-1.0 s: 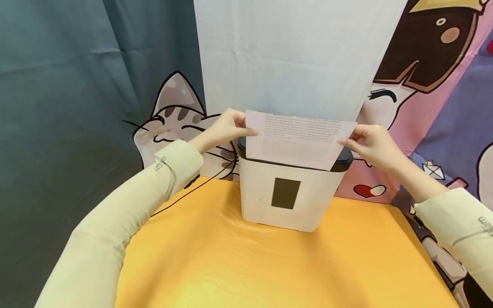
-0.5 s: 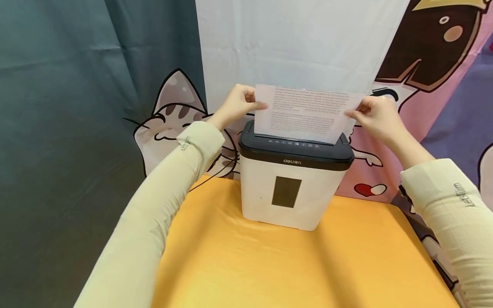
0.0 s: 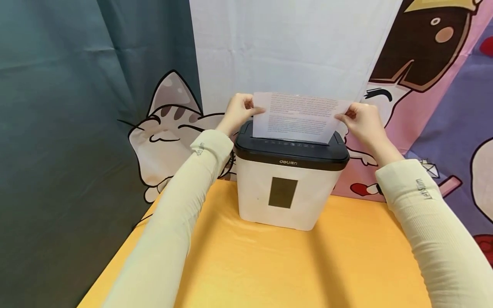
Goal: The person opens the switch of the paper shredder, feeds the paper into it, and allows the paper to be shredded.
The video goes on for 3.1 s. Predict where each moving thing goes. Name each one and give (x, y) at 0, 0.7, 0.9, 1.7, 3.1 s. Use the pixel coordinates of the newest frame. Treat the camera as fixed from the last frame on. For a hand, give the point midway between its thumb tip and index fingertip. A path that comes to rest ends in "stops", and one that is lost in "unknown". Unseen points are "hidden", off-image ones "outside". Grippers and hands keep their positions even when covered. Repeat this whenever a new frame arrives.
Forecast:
printed sheet of paper: (297, 119) (296, 123) (295, 126) (293, 130) hidden
left hand: (258, 110) (257, 115) (259, 120) (256, 127) unknown
right hand: (337, 113) (334, 119) (333, 124) (330, 133) unknown

